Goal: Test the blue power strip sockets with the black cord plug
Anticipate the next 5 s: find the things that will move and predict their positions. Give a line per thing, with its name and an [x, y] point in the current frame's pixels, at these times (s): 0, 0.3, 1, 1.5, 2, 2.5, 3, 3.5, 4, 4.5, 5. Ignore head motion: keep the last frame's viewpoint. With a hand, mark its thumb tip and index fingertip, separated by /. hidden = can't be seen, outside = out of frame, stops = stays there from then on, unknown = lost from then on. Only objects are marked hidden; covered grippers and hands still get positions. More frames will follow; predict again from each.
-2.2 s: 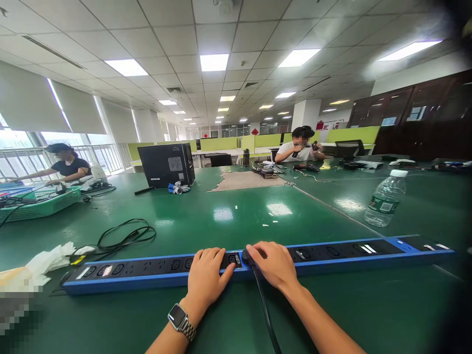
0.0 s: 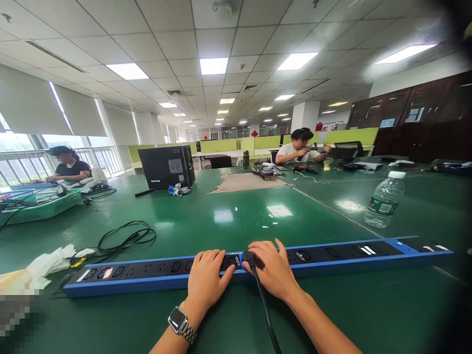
black power cord with plug: [249, 259] [272, 238] [303, 249] [296, 251] [298, 252] [295, 255] [295, 255] [274, 255] [248, 261] [239, 258] [245, 257]
left hand: [231, 265]/[227, 253] [230, 265]/[227, 253] [230, 265]/[226, 253] [230, 266]/[226, 253] [230, 266]/[227, 253] [230, 266]/[227, 253] [230, 266]/[227, 253] [230, 266]/[227, 250] [238, 274]/[241, 250] [231, 267]/[235, 244] [237, 266]/[230, 255]
right hand: [245, 261]/[247, 259] [269, 238]/[263, 235] [292, 239]/[294, 241] [283, 244]/[286, 248] [285, 244]/[289, 249] [284, 250]/[285, 250] [284, 249]/[288, 247] [260, 252]/[263, 246] [249, 263]/[248, 254] [244, 261]/[240, 251] [242, 257]/[243, 250]

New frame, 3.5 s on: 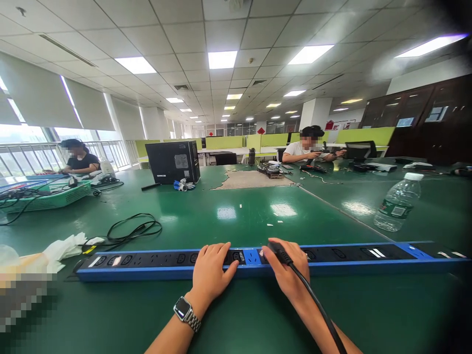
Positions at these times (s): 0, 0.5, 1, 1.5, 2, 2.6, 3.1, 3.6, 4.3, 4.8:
black power cord with plug: [280, 253] [253, 257] [244, 254] [249, 252] [243, 252] [245, 255] [246, 252] [235, 243] [200, 250] [201, 253]
left hand: [235, 261]/[232, 245] [242, 269]/[246, 245] [235, 262]/[240, 240] [242, 261]/[234, 250] [235, 260]/[228, 250] [241, 271]/[249, 246] [242, 254]/[245, 241] [231, 248]/[233, 234] [201, 253]/[203, 241] [203, 256]/[208, 247]
right hand: [265, 248]/[268, 243] [253, 259]/[252, 250] [248, 257]/[244, 247] [247, 253]/[248, 246] [242, 254]/[240, 246] [245, 256]/[244, 245] [250, 257]/[252, 242] [246, 259]/[253, 243] stops

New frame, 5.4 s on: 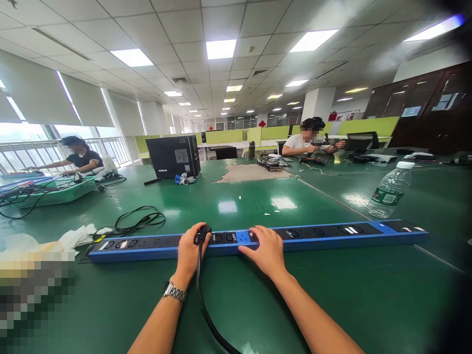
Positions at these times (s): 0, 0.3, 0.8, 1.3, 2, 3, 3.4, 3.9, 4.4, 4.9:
black power cord with plug: [203, 234] [230, 236] [242, 234] [243, 235] [248, 235] [285, 230] [286, 231] [288, 232] [284, 233] [284, 234]
left hand: [209, 234]/[207, 226] [235, 238]/[233, 227] [243, 236]/[242, 226] [241, 241]/[241, 225] [241, 238]/[246, 227] [243, 240]/[245, 233] [242, 239]/[244, 232] [242, 239]/[243, 232] [243, 240]/[245, 236] [243, 241]/[246, 237]
right hand: [242, 245]/[249, 230] [242, 244]/[250, 230] [247, 242]/[249, 231] [249, 243]/[249, 231] [247, 240]/[247, 230] [279, 228]/[278, 223] [278, 228]/[280, 222] [280, 231]/[282, 224] [278, 232]/[278, 225] [277, 235]/[286, 227]

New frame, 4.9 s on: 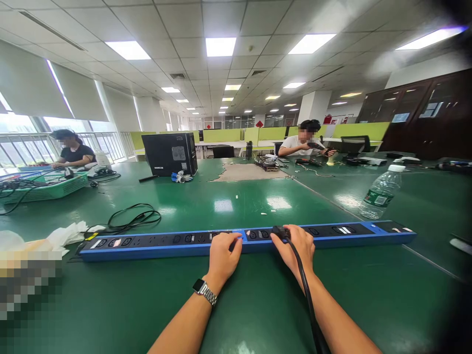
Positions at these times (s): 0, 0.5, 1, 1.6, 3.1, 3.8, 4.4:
black power cord with plug: [280, 233] [280, 231] [243, 234] [197, 230] [195, 235] [200, 237] [199, 237]
left hand: [240, 240]/[243, 236] [242, 242]/[244, 234] [243, 240]/[242, 227] [200, 227]/[200, 225] [202, 231]/[198, 227] [204, 238]/[203, 228] [204, 238]/[202, 228]
right hand: [274, 234]/[282, 227] [274, 230]/[280, 227] [250, 245]/[250, 235] [262, 235]/[260, 237] unknown

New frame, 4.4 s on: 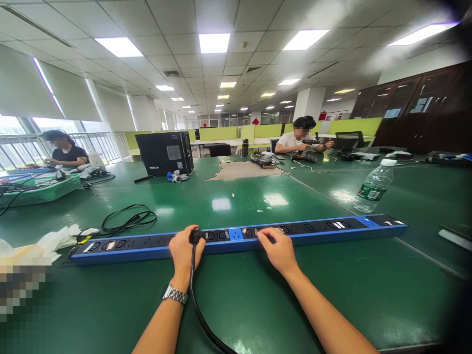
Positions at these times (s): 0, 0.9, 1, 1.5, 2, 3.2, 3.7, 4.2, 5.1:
black power cord with plug: [195, 237] [230, 232] [232, 232] [237, 232] [233, 229] [279, 229] [281, 228] [272, 225] [277, 228]
left hand: [200, 238]/[198, 227] [235, 232]/[231, 223] [236, 232]/[232, 223] [237, 234]/[237, 225] [232, 233]/[233, 220] [274, 233]/[276, 222] [276, 231]/[277, 222] [270, 229]/[272, 218] [274, 231]/[275, 225]
right hand: [260, 233]/[258, 238] [259, 232]/[257, 238] [259, 232]/[257, 237] [258, 233]/[256, 237] [259, 233]/[257, 237] [301, 219]/[293, 225] [302, 220]/[295, 225] [300, 220]/[293, 225] [294, 221]/[289, 226]

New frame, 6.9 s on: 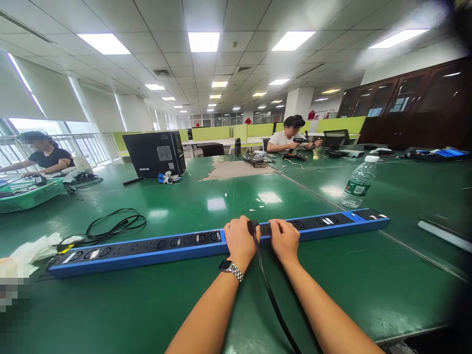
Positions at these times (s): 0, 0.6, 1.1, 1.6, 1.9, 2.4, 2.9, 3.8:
black power cord with plug: [251, 228] [228, 232] [224, 230] [226, 234] [225, 233] [221, 231] [206, 235] [184, 237]
left hand: [256, 227]/[251, 225] [233, 231]/[228, 228] [227, 231]/[225, 224] [228, 236]/[228, 228] [227, 235]/[227, 228] [224, 231]/[221, 226] [212, 233]/[208, 231] [191, 235]/[186, 231]

